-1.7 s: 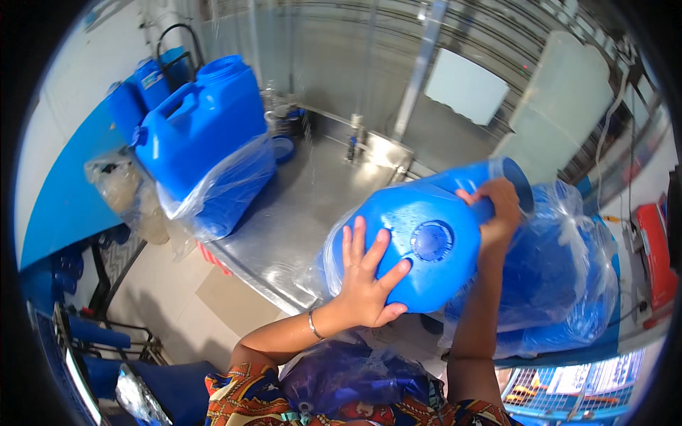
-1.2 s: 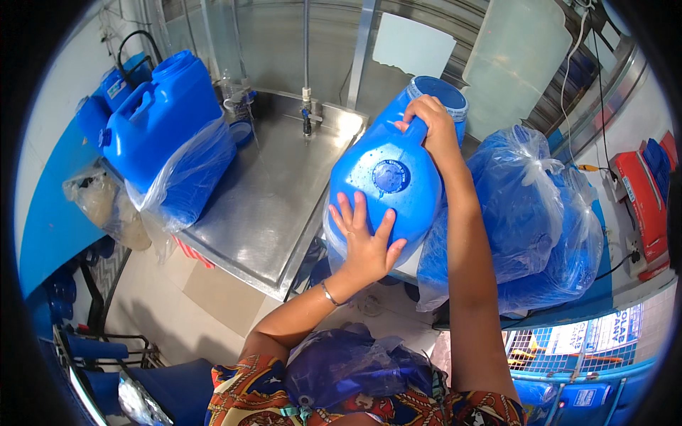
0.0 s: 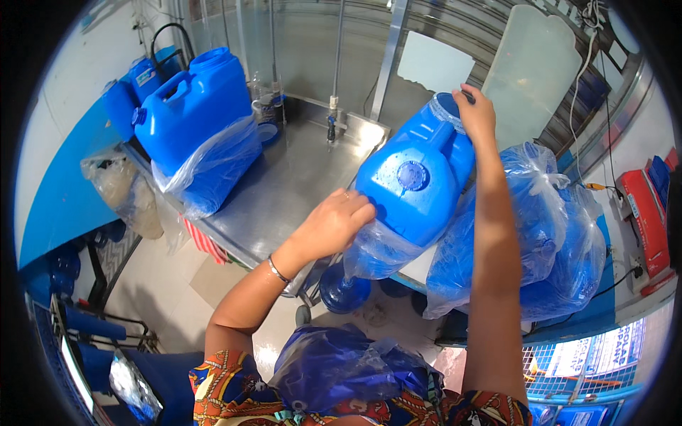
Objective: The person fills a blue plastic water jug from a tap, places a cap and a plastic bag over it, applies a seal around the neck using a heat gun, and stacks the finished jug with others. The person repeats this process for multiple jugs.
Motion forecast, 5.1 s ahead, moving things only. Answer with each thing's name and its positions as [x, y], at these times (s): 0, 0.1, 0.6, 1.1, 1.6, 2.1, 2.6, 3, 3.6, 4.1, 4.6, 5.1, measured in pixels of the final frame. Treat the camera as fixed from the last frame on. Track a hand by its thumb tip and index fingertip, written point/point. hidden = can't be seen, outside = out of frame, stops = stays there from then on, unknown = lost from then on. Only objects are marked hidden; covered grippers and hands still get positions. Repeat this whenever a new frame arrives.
clear plastic bag: [378, 250] [382, 244] [431, 162] [420, 201] [432, 182] [436, 160] [426, 172] [432, 182] [419, 184] stops
left hand: [356, 227]/[365, 219] [364, 206]/[373, 201] [494, 56]/[487, 47] [380, 131]/[376, 132] [438, 44]/[454, 40] outside [460, 67]/[454, 57] [428, 49]/[431, 56] [468, 81]/[461, 93] [459, 106]/[485, 96] [444, 82]/[447, 90] [477, 122]/[489, 97]
right hand: [452, 90]/[460, 85] [458, 117]/[460, 104] [508, 133]/[499, 120] [483, 169]/[486, 182] [505, 165]/[510, 157] [537, 61]/[536, 62] [490, 80]/[500, 75] [531, 118]/[518, 105] [469, 92]/[473, 76] [481, 98]/[468, 97] [504, 135]/[501, 121] [491, 79]/[497, 65]

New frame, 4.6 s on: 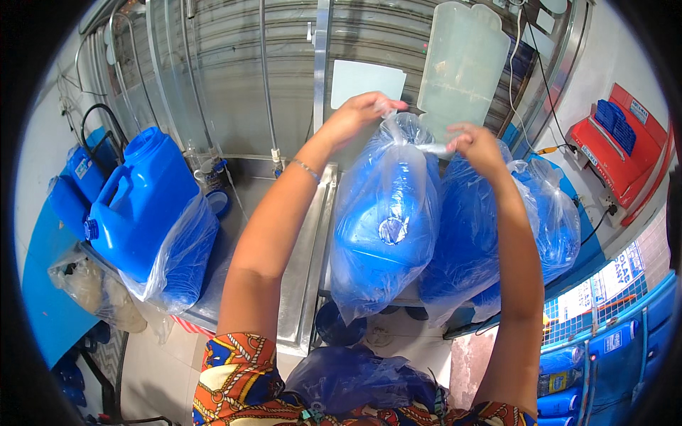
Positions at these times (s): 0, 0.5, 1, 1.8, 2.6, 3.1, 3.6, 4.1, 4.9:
large blue jug cap: [216, 203] [216, 203] [216, 203] [216, 203] [216, 203] [233, 225] [252, 248] [262, 249] [261, 247]
left hand: [386, 112]/[391, 118] [426, 140]/[430, 110] [416, 125]/[421, 111] [348, 166]/[351, 148] [264, 311]/[261, 301] [249, 218]/[237, 202] [274, 271]/[273, 268] [284, 258]/[283, 248] [275, 261]/[279, 249]
right hand: [455, 143]/[447, 130] [435, 98]/[437, 81] [424, 135]/[419, 121] [443, 152]/[441, 142] [275, 303]/[264, 293] [288, 217]/[284, 198] [304, 187]/[296, 170] [291, 168]/[298, 171] [288, 171]/[296, 165]

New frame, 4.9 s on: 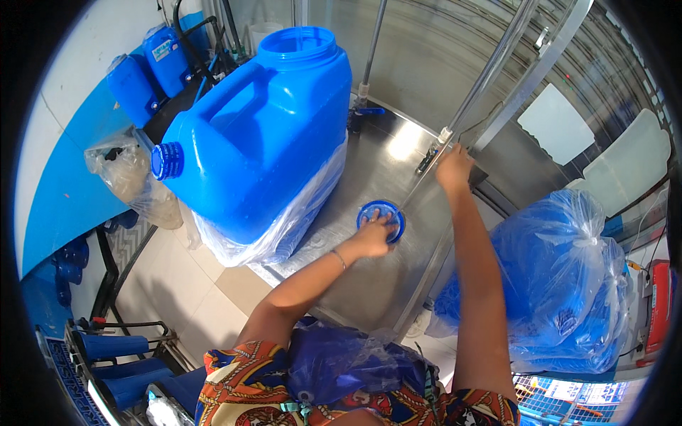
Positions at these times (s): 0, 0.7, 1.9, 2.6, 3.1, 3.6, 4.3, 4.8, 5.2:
left hand: [386, 240]/[392, 228] [387, 234]/[393, 227] [238, 243]/[208, 222] [219, 135]/[171, 115] [216, 134]/[170, 115] [218, 134]/[172, 115] [217, 132]/[171, 114] [223, 135]/[177, 114] [226, 136]/[180, 114]
right hand: [440, 152]/[447, 149] [430, 194]/[444, 157] [389, 290]/[393, 271] [389, 289]/[393, 272] [390, 288]/[393, 271] [388, 290]/[393, 269] [387, 290]/[392, 265] stops

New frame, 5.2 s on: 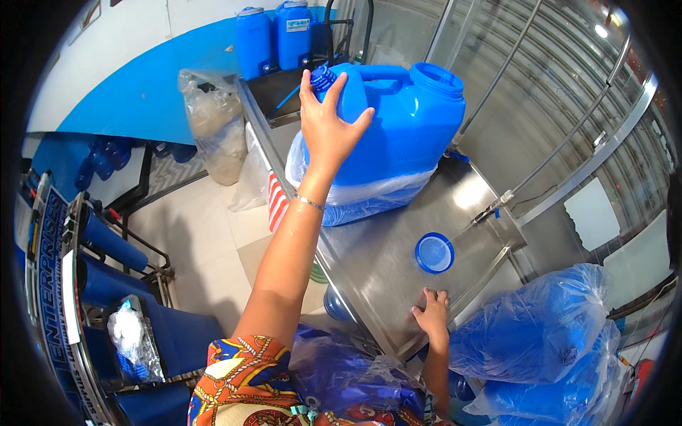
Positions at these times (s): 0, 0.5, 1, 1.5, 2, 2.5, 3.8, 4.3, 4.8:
left hand: [368, 113]/[344, 77] [331, 141]/[316, 96] [247, 274]/[251, 263] [245, 237]/[257, 226] [300, 126]/[309, 99] [362, 120]/[365, 73] [350, 101]/[350, 67] [352, 104]/[350, 69] unknown
right hand: [414, 310]/[427, 289] [390, 269]/[415, 239] [333, 123]/[375, 92] [336, 126]/[371, 94] [330, 139]/[372, 102] [415, 302]/[444, 288] [574, 342]/[585, 330] stops

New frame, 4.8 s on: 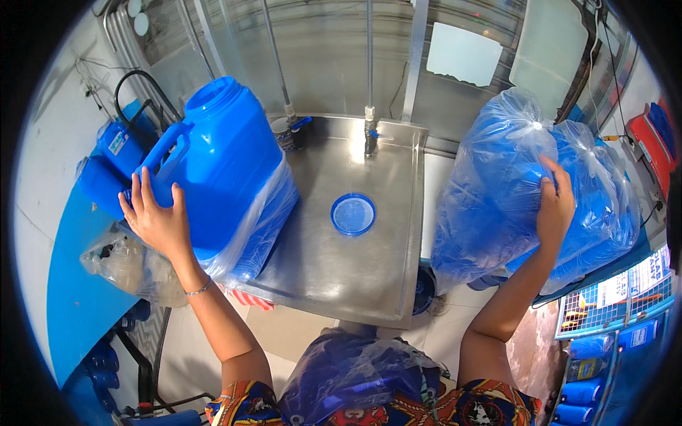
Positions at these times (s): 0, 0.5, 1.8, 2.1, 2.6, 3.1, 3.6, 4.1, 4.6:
large blue jug cap: [353, 214] [353, 214] [363, 192] [359, 186] [366, 192] [369, 199] [367, 205] [354, 198] [366, 197]
translucent white cap liner: [353, 215] [353, 215] hidden hidden hidden [369, 199] [366, 206] [354, 198] hidden
right hand: [546, 180]/[546, 158] [362, 233]/[357, 215] [386, 188]/[377, 188] [377, 183]/[371, 183] [380, 197]/[378, 195] [375, 224]/[371, 218] [368, 211]/[368, 198] [356, 226]/[350, 219] [390, 188]/[378, 188]

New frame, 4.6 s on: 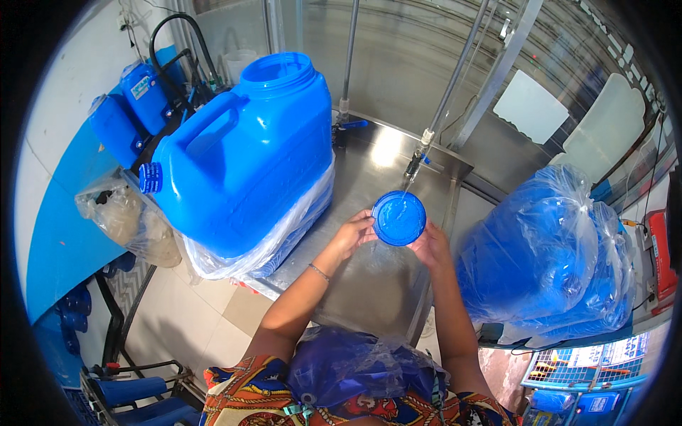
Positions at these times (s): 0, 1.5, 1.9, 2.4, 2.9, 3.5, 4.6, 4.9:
large blue jug cap: [399, 218] [385, 231] [391, 224] [391, 222] [387, 224] [387, 225] [392, 229] [386, 225]
translucent white cap liner: hidden [348, 196] [348, 199] [347, 198] [386, 225] [386, 226] [358, 197] [361, 194]
left hand: [371, 217]/[378, 214] [344, 197]/[344, 199] [344, 200]/[343, 200] [344, 203]/[343, 203] [385, 249]/[388, 243] [384, 250]/[386, 244] [354, 214]/[352, 211] [357, 212]/[356, 208]
right hand: [427, 218]/[415, 214] [410, 228]/[397, 227] [411, 228]/[410, 218] [411, 231]/[405, 224] [409, 232]/[406, 223] [410, 233]/[408, 224] [411, 238]/[412, 230] [407, 234]/[407, 224]

